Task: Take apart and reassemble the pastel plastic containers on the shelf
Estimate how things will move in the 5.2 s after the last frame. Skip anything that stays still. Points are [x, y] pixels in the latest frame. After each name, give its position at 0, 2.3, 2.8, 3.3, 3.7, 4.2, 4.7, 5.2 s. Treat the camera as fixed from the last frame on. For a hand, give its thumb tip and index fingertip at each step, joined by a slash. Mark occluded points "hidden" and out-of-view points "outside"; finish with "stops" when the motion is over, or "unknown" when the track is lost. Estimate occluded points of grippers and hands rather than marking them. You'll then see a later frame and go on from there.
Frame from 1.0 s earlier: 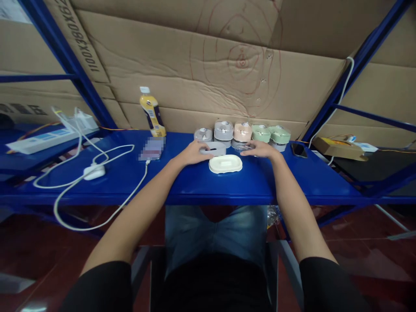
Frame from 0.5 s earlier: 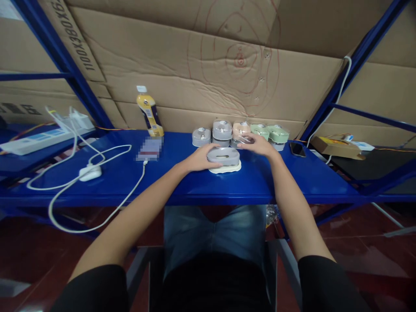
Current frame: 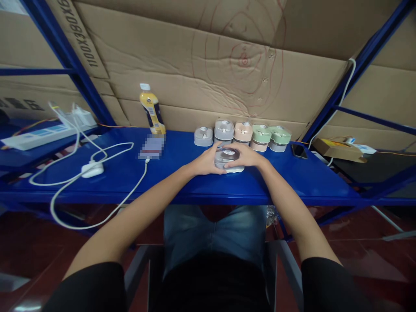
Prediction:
gray plastic container: [227, 160] [186, 128] stops
gray plastic container: [203, 137] [186, 141] stops
gray plastic container: [224, 129] [205, 128] stops
gray plastic container: [223, 142] [205, 143] stops
pink plastic container: [243, 131] [224, 130] stops
green plastic container: [262, 133] [243, 132] stops
pink plastic container: [259, 146] [241, 144] stops
green plastic container: [280, 135] hidden [259, 133] [243, 144] [225, 158] [227, 159] [211, 145] [213, 145]
gray plastic container: [278, 147] hidden [260, 141] stops
clear plastic lid: hidden hidden hidden hidden [225, 153] [245, 145] [252, 150] [253, 146]
left hand: [227, 174]/[227, 142] [184, 122]/[175, 121] [182, 120]/[174, 123] [218, 132]/[208, 114] [221, 169]/[222, 147] [227, 171]/[228, 151] [210, 152]/[206, 151] [212, 155]/[207, 149]

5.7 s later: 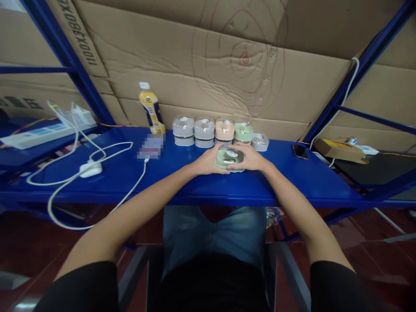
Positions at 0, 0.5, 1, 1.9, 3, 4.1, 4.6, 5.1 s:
green plastic container: [229, 159] [227, 159] [227, 160] [233, 161] [276, 146] stops
gray plastic container: [260, 142] [260, 142] [260, 142] [260, 142] [260, 142] [262, 159] [225, 161] [228, 161]
clear plastic lid: hidden hidden hidden hidden hidden hidden [228, 158] [250, 143]
left hand: [229, 175]/[228, 144] [229, 175]/[228, 140] [229, 177]/[230, 140] [225, 174]/[225, 146] [225, 167]/[224, 151] [225, 169]/[224, 149] [227, 177]/[230, 147] [227, 170]/[228, 162]
right hand: [228, 169]/[223, 148] [227, 170]/[220, 148] [225, 173]/[218, 150] [239, 173]/[231, 150] [268, 146]/[288, 142] [249, 149]/[261, 146] [225, 175]/[220, 151] [244, 146]/[244, 141]

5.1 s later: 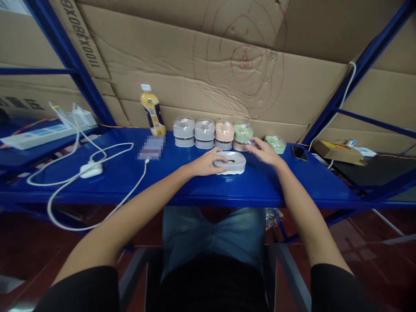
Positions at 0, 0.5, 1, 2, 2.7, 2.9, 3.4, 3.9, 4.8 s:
green plastic container: [243, 133] [243, 133] [243, 133] [243, 133] [243, 133] [241, 132] [242, 126] [226, 159] [216, 152]
gray plastic container: [229, 161] [215, 151] [229, 161] [260, 159] [260, 147] [260, 143] stops
clear plastic lid: [250, 144] [250, 154] [232, 157] hidden hidden hidden hidden hidden hidden
clear plastic lid: hidden hidden hidden hidden hidden hidden hidden [226, 154] [247, 150]
left hand: [227, 171]/[228, 163] [212, 157]/[207, 153] [229, 176]/[227, 146] [224, 167]/[224, 153] [224, 167]/[223, 158] [224, 167]/[223, 159] [225, 158]/[221, 139] [225, 172]/[224, 146] [214, 156]/[208, 157]
right hand: [244, 147]/[245, 142] [247, 164]/[246, 150] [230, 170]/[225, 149] [256, 169]/[267, 154] [245, 139]/[253, 132] [236, 137]/[248, 128] [247, 135]/[249, 122] [225, 170]/[222, 147] [244, 159]/[244, 150]

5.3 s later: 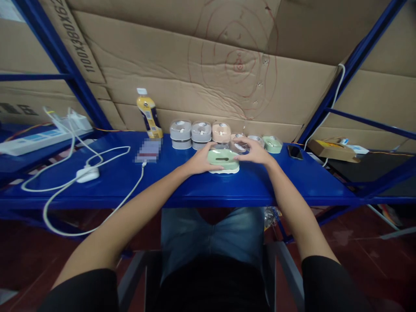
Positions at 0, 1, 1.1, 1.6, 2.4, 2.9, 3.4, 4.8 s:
green plastic container: [222, 159] [223, 159] [222, 159] [224, 155] [271, 135] stops
pink plastic container: [239, 139] [239, 139] [239, 139] [239, 139] [239, 139] [236, 143] [236, 160] [221, 154]
clear plastic lid: [239, 146] [225, 156] [225, 156] [226, 151] hidden hidden hidden hidden
clear plastic lid: hidden hidden hidden hidden hidden hidden [237, 155] [248, 145]
right hand: [233, 159]/[230, 142] [222, 170]/[215, 148] [225, 172]/[217, 148] [228, 167]/[223, 143] [266, 137]/[284, 131] [230, 153]/[235, 139] [229, 158]/[234, 147] [242, 154]/[242, 140]

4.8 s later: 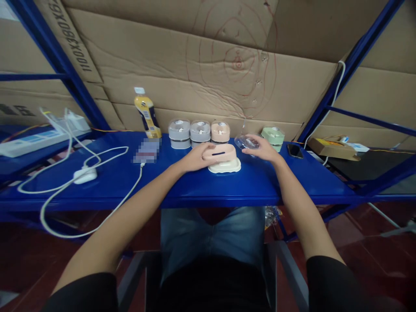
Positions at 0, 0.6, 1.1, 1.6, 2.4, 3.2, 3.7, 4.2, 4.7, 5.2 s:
pink plastic container: [220, 132] [220, 132] [220, 132] [220, 132] [219, 131] [229, 150] [223, 159] [225, 160] [215, 152] [224, 160]
pink plastic container: [220, 153] [226, 160] [237, 160] [239, 144] hidden [237, 140] stops
clear plastic lid: [247, 144] [228, 156] [237, 155] hidden hidden hidden hidden hidden hidden hidden
clear plastic lid: hidden hidden hidden hidden hidden hidden [224, 155] [243, 140] [242, 140] [226, 155]
left hand: [219, 162]/[216, 150] [229, 174]/[223, 145] [221, 164]/[219, 148] [221, 164]/[220, 153] [221, 164]/[220, 155] [218, 152]/[215, 142] [223, 174]/[222, 146] [223, 167]/[227, 161] [214, 156]/[212, 153] [223, 174]/[222, 144]
right hand: [241, 152]/[242, 138] [224, 171]/[217, 151] [236, 171]/[234, 149] [247, 149]/[249, 147] [217, 133]/[228, 127] [239, 152]/[230, 144] [223, 167]/[220, 148] [238, 144]/[238, 140] [239, 147]/[240, 139] [224, 169]/[219, 150]

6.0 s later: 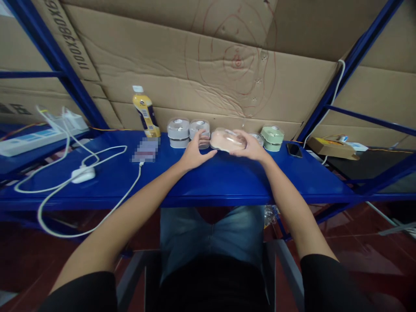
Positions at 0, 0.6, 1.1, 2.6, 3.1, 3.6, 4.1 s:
gray plastic container: [200, 128] [200, 128] [199, 130] [224, 160] [222, 153] [222, 158] [223, 160]
pink plastic container: [228, 140] [254, 133] stops
clear plastic lid: hidden hidden hidden [224, 155] [245, 138] [231, 148] [224, 156]
left hand: [216, 155]/[208, 132] [212, 150]/[210, 134] [207, 141]/[209, 124] [221, 173]/[220, 146] [215, 160]/[215, 157] [223, 169]/[218, 143] [223, 174]/[223, 147]
right hand: [230, 154]/[232, 132] [248, 136]/[264, 128] [252, 132]/[260, 130] [225, 167]/[221, 148] [239, 139]/[239, 135] [227, 162]/[225, 142] [221, 170]/[215, 150]

